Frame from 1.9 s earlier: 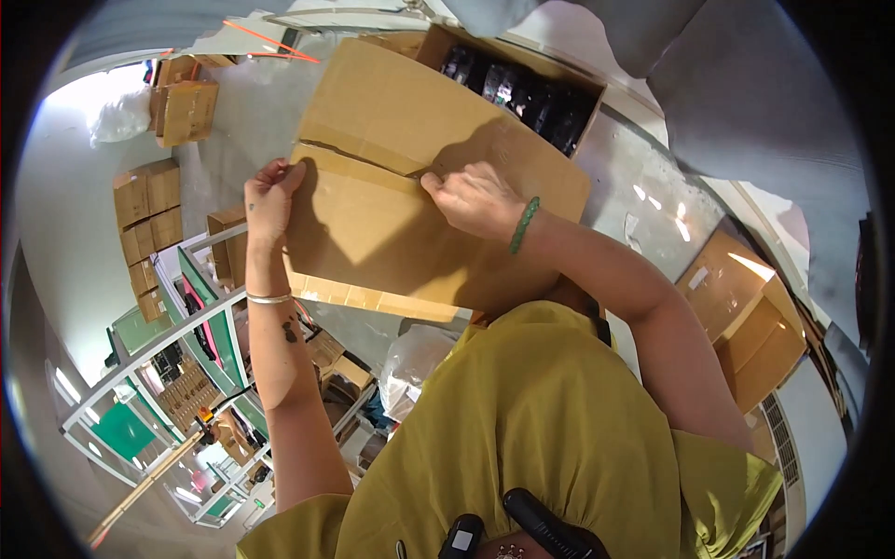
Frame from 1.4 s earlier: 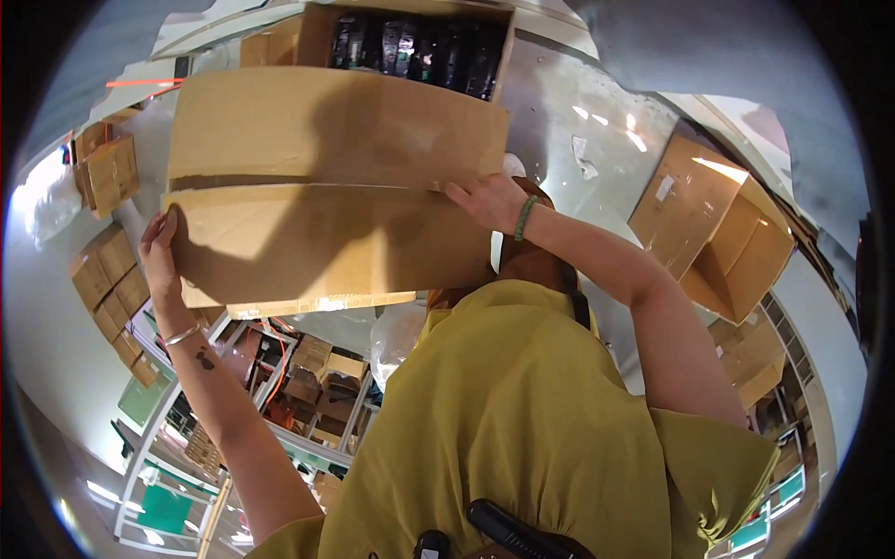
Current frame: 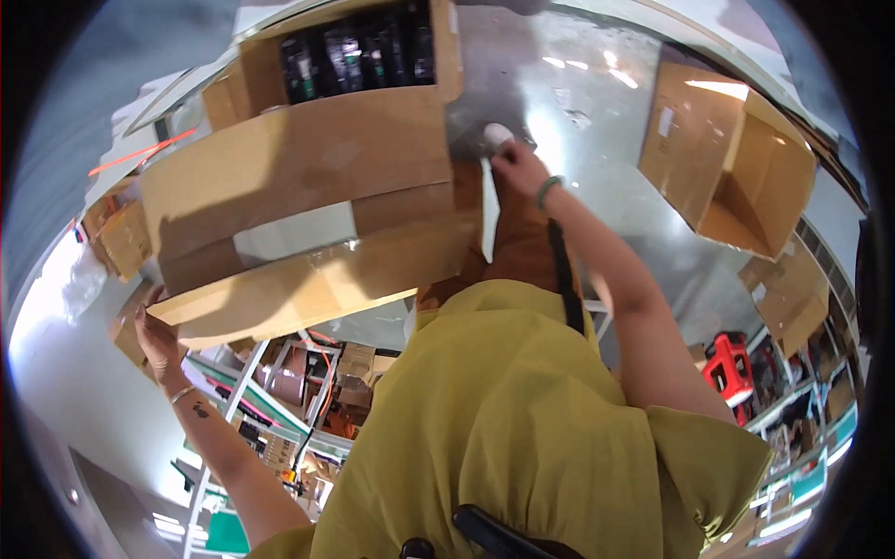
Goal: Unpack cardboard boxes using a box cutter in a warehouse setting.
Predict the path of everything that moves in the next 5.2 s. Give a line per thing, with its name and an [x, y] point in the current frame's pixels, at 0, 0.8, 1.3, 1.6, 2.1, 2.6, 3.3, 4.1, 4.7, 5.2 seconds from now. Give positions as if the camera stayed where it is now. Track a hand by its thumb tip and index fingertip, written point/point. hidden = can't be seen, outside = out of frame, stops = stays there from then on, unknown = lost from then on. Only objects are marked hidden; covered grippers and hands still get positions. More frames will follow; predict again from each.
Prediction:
box cutter: hidden hidden [334, 240] [286, 311] [216, 450] outside [667, 464] [734, 378] [774, 308] hidden
wide taped cardboard box: [308, 224] [354, 282] [347, 339] [420, 407] [411, 415] [456, 543] [628, 396] [634, 447] stops
medium open cardboard box: [727, 161] [727, 161] [727, 161] [727, 161] [727, 161] [727, 161] [727, 161] [801, 267] [744, 148] [736, 194]
large open cardboard box: [786, 293] [786, 293] [786, 293] [786, 293] [786, 293] [786, 293] [786, 293] [786, 293] [800, 306] [735, 344]
left hand: [137, 310]/[153, 290] [340, 351]/[311, 364] [378, 440]/[369, 434] [492, 464]/[473, 457] [462, 469]/[448, 474] outside [776, 102]/[774, 105] [763, 270]/[761, 266] [736, 186]/[725, 179] [744, 220]/[745, 205]
right hand: [495, 164]/[498, 156] [417, 320]/[414, 313] [316, 223]/[314, 228] [213, 325]/[204, 355] [200, 456]/[196, 466] outside [679, 430]/[671, 430] [736, 376]/[733, 374] [770, 317]/[770, 315] [694, 400]/[694, 399]

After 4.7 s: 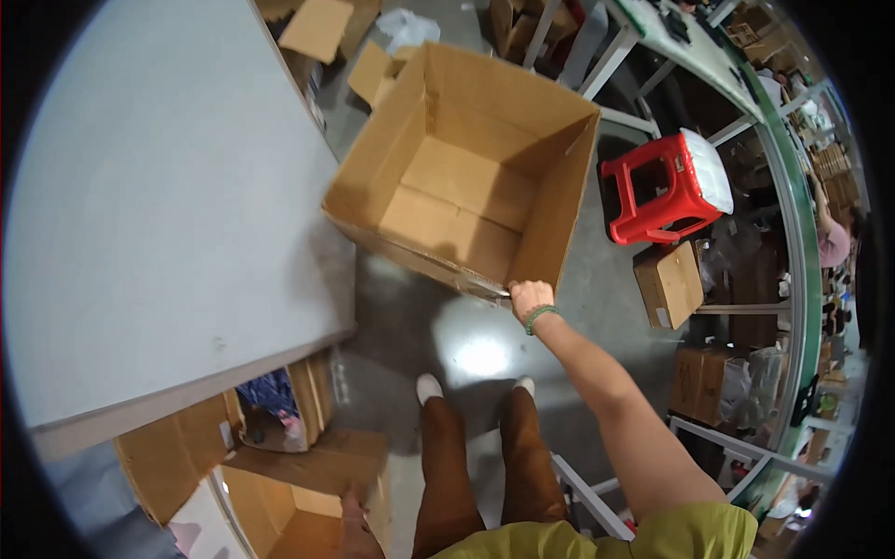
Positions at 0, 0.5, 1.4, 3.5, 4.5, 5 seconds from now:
box cutter: [501, 292] hidden hidden [445, 369] [462, 426] outside
medium open cardboard box: [308, 503] [346, 500] [449, 360] [498, 164] [498, 164] hidden
large open cardboard box: [468, 175] [623, 299] [740, 377] [687, 403] [778, 530] hidden
left hand: [351, 485]/[355, 492] [359, 543]/[345, 545] [474, 481]/[467, 502] [453, 377]/[447, 391] [488, 443]/[490, 401] outside
right hand: [522, 298]/[521, 293] [713, 364]/[711, 364] [637, 207]/[616, 129] [610, 327]/[610, 337] unknown

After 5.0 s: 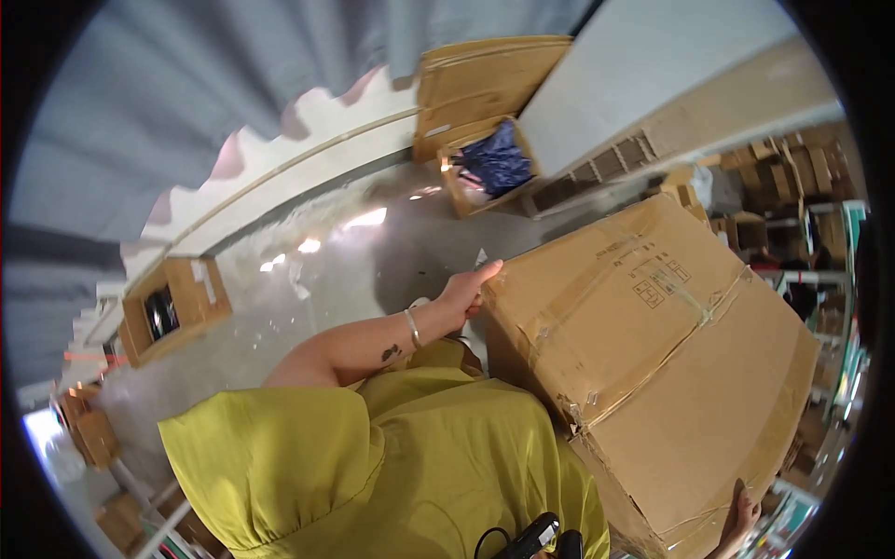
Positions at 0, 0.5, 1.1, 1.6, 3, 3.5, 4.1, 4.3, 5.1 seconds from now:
box cutter: [481, 261] [377, 497] hidden hidden outside hidden hidden hidden hidden
left hand: [498, 261]/[495, 284] [393, 485]/[410, 495] unknown
right hand: [748, 495]/[745, 484] [820, 459]/[825, 418] unknown

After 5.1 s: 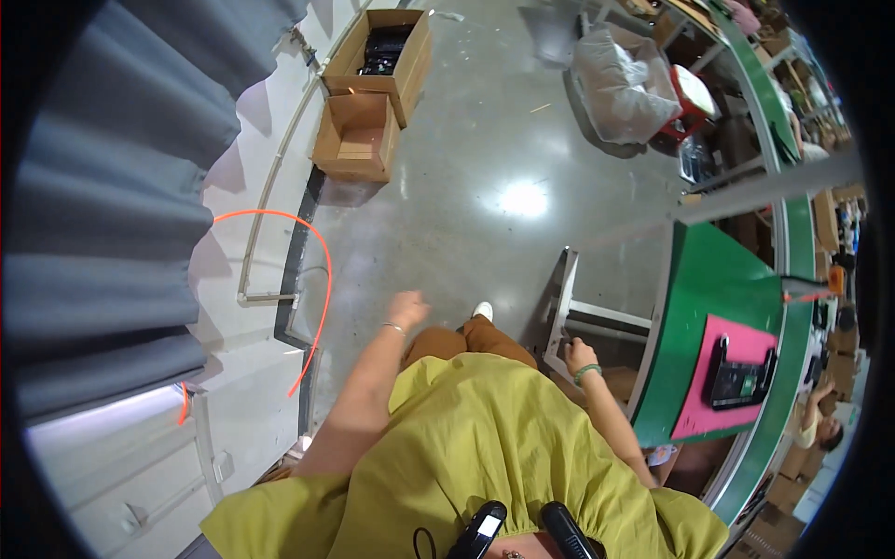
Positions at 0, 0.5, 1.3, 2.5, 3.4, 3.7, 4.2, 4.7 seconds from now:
small printed cardboard box with white label: [357, 137] [357, 137] [436, 130] [467, 25] outside outside stops
left hand: [427, 306]/[421, 295] [348, 198]/[345, 188] [381, 84]/[404, 72] outside outside outside outside unknown
right hand: [564, 342]/[570, 343] [565, 278]/[568, 286] [521, 118]/[516, 119] outside outside outside outside outside

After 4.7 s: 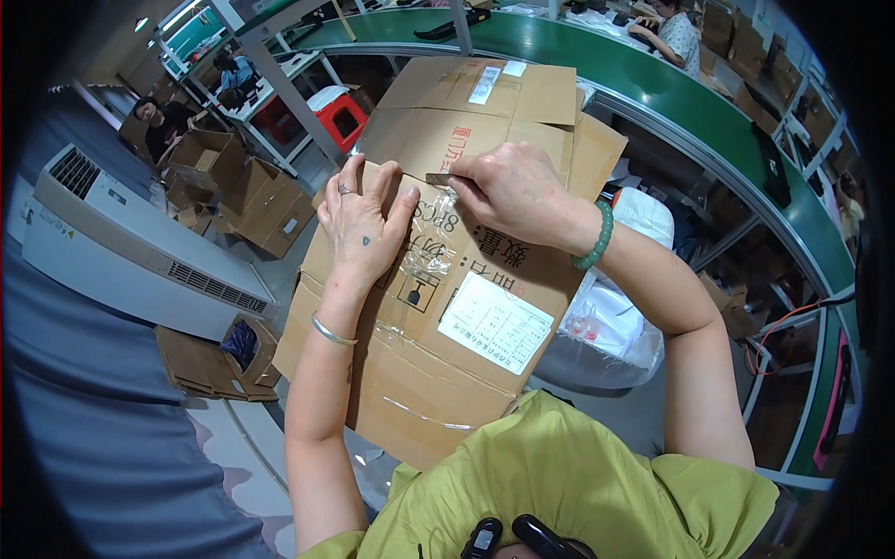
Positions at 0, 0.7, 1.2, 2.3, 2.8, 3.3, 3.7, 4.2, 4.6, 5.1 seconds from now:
box cutter: [442, 179] [610, 234] [506, 225] hidden [538, 152] [423, 121] [391, 111] [427, 133] [490, 208] [532, 228]
small printed cardboard box with white label: [434, 307] [434, 300] [458, 311] [449, 158] [433, 177] [434, 169] [432, 175] [436, 183] [436, 180] [381, 151]
right hand: [464, 182]/[465, 179] [630, 245]/[630, 240] [513, 234]/[503, 229] [504, 104]/[516, 104] [522, 154]/[518, 115] [445, 149]/[443, 120] [426, 140]/[422, 122] [452, 153]/[456, 147] [509, 226]/[511, 220] [542, 243]/[538, 242]

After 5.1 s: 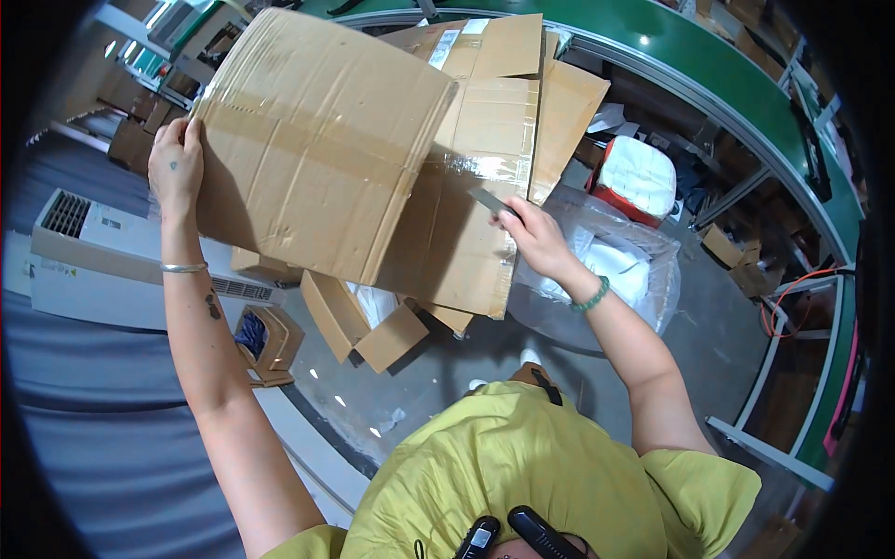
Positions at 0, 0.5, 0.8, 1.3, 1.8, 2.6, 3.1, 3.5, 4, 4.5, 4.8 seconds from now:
box cutter: [491, 201] [400, 148] [384, 134] [319, 220] [245, 179] [248, 250] [285, 320] hidden hidden hidden [655, 215]
small printed cardboard box with white label: [319, 147] [286, 148] [287, 145] [284, 166] [279, 195] [243, 213] [288, 269] [185, 284] [180, 357] [363, 186] [405, 165]
left hand: [196, 118]/[187, 121] [189, 122]/[175, 137] [192, 118]/[184, 135] [197, 111]/[194, 122] [110, 225]/[121, 240] [172, 293]/[195, 255] [273, 315]/[275, 294] [180, 322]/[160, 285] [144, 483]/[124, 451] [397, 311]/[410, 279] [500, 214]/[502, 202]
right hand: [502, 217]/[500, 216] [407, 156]/[399, 165] [392, 143]/[383, 153] [335, 206]/[338, 219] [263, 186]/[264, 173] [298, 248]/[264, 226] [326, 306]/[307, 300] [294, 215]/[289, 211] [210, 198]/[209, 192] [504, 75]/[483, 60] [646, 228]/[653, 225]

